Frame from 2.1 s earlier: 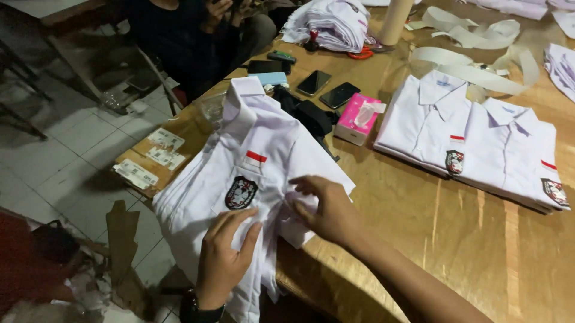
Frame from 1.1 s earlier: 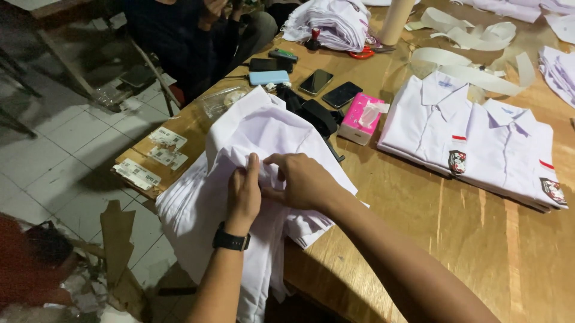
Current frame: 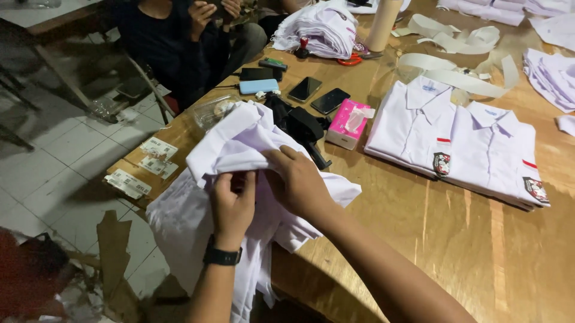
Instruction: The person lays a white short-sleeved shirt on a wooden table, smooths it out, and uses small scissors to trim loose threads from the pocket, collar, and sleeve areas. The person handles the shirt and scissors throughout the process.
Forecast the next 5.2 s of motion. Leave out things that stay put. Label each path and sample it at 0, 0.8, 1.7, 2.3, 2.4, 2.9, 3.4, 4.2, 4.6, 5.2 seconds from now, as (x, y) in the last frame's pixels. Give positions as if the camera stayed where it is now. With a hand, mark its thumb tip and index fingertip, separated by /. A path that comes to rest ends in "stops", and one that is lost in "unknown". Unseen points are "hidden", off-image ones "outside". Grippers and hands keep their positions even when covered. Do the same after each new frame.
white short-sleeved shirt: (256, 184) (476, 322) outside outside outside outside outside outside outside outside
left hand: (249, 171)/(248, 173) (500, 255)/(501, 260) (500, 240)/(535, 261) outside outside (476, 316)/(469, 291) outside outside (424, 308)/(407, 297) outside
right hand: (268, 175)/(261, 157) (556, 282)/(547, 270) outside outside outside outside outside outside outside outside

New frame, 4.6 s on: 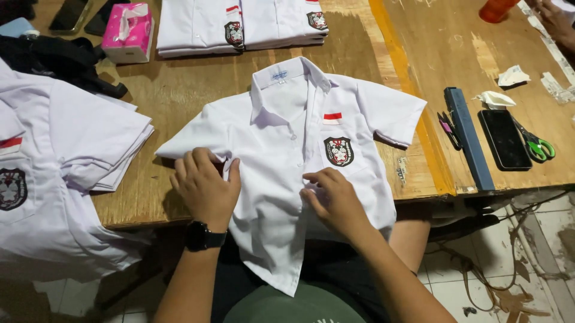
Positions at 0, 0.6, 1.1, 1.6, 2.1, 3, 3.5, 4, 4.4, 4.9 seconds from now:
white short-sleeved shirt: (295, 170) (292, 172) (290, 170) (290, 171) (288, 162) (282, 140) (285, 146) (289, 153) (291, 150) (284, 153)
left hand: (236, 162)/(213, 162) (283, 211)/(277, 164) (290, 212)/(277, 165) (277, 185)/(267, 157) (195, 107)/(186, 109) (297, 185)/(291, 171) (312, 159)/(306, 163) (323, 201)/(297, 167) (317, 136)/(297, 118) (272, 96)/(267, 99)
right hand: (305, 192)/(302, 178) (284, 197)/(284, 190) (306, 184)/(306, 188) (383, 190)/(401, 178) (270, 94)/(276, 95) (319, 218)/(323, 220) (374, 224)/(370, 218) (391, 226)/(384, 239) (391, 202)/(395, 197) (369, 143)/(379, 144)

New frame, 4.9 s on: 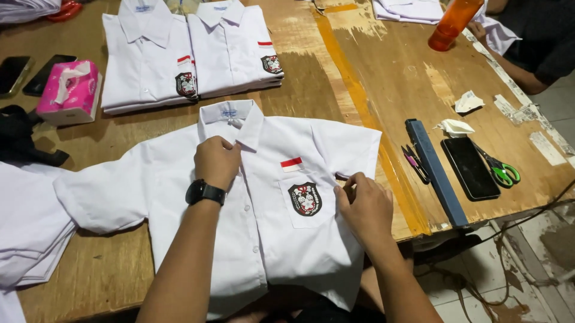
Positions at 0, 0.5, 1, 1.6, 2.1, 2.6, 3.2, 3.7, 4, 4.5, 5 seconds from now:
white short-sleeved shirt: (250, 206) (250, 205) (250, 207) (250, 203) (252, 204) (250, 207) (250, 207) (261, 205) (263, 205) (257, 228) (258, 228)
left hand: (233, 146)/(228, 150) (296, 178)/(266, 139) (294, 181)/(258, 136) (249, 117)/(252, 118) (263, 120)/(253, 115) (187, 156)/(164, 134) (161, 260)/(151, 244) (215, 319)/outside (199, 322)/(199, 313) outside outside
right hand: (337, 189)/(348, 188) (371, 141)/(381, 145) (372, 138)/(387, 131) (299, 142)/(316, 116) (305, 126)/(319, 113) (307, 132)/(318, 111) (282, 265)/(286, 248) (251, 310)/(257, 300) outside/(249, 311) outside outside/(255, 316)

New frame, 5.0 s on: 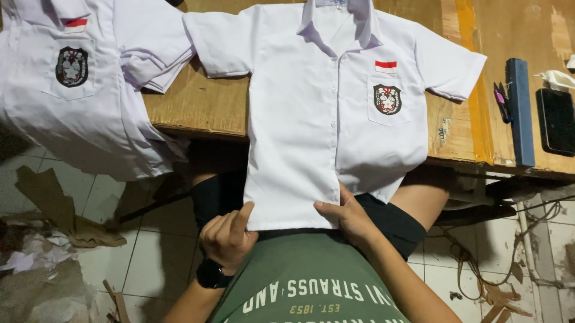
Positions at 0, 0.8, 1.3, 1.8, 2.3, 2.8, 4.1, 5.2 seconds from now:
white short-sleeved shirt: (334, 112) (335, 110) (336, 100) stops
left hand: (232, 228)/(251, 204) (230, 218)/(247, 207) (260, 174)/(256, 154) (277, 98)/(246, 60) (303, 93)/(281, 48) (296, 102)/(286, 43) (337, 56)/(336, 43) (337, 135)/(336, 108)
right hand: (315, 204)/(317, 175) (277, 134)/(276, 104) (268, 131)/(268, 97) (283, 121)/(295, 91) (298, 64)/(314, 43) (287, 106)/(294, 77) (361, 78)/(363, 62) (345, 126)/(347, 129)

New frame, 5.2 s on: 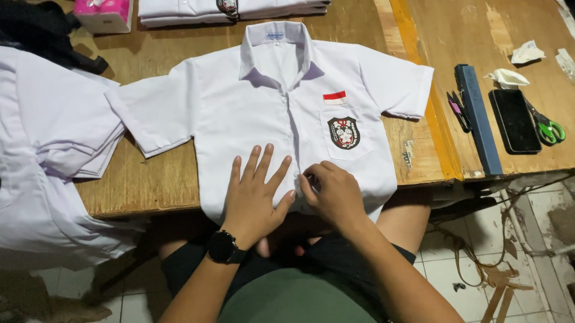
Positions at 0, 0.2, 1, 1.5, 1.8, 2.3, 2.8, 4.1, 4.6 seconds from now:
left hand: (295, 190)/(289, 159) (287, 162)/(280, 140) (283, 99)/(272, 68) (278, 87)/(278, 62) (278, 83)/(283, 62) (287, 75)/(282, 66) (292, 77)/(282, 64) (296, 87)/(286, 64) (296, 87)/(286, 64)
right hand: (302, 177)/(306, 177) (315, 143)/(316, 137) (294, 93)/(284, 67) (292, 87)/(283, 65) (295, 90)/(283, 76) (289, 133)/(293, 128) (293, 137)/(292, 127) (304, 204)/(317, 216) (308, 208)/(320, 217)

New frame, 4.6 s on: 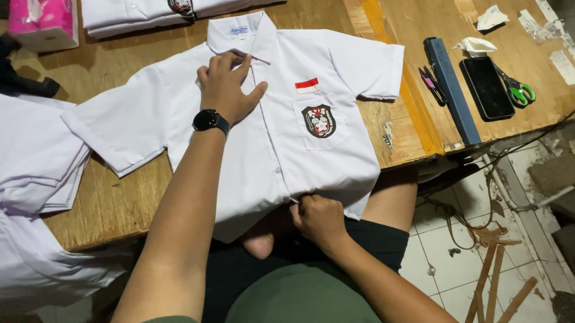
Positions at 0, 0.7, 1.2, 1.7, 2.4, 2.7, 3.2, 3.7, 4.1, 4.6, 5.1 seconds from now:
white short-sleeved shirt: (272, 135) (266, 135) (260, 129) stops
small pink and black thread scissors: (432, 86) (432, 86) (432, 86) (432, 86) (432, 86) (432, 86) (428, 84) (426, 102) (326, 163) (309, 161) (305, 158)
left hand: (264, 83)/(250, 60) (261, 83)/(251, 60) (311, 150)/(306, 104) (308, 166)/(298, 94) (308, 173)/(297, 93) (294, 154)/(298, 94) (306, 165)/(306, 96) (299, 166)/(297, 99) (299, 173)/(293, 101) stops
right hand: (296, 205)/(309, 212) (278, 253)/(292, 242) (350, 147)/(347, 136) (305, 166)/(293, 146) (308, 168)/(294, 135) (310, 179)/(281, 149) (429, 92)/(434, 79) (423, 106)/(431, 97) (329, 153)/(312, 165) (307, 150)/(298, 166) (304, 146)/(294, 160)

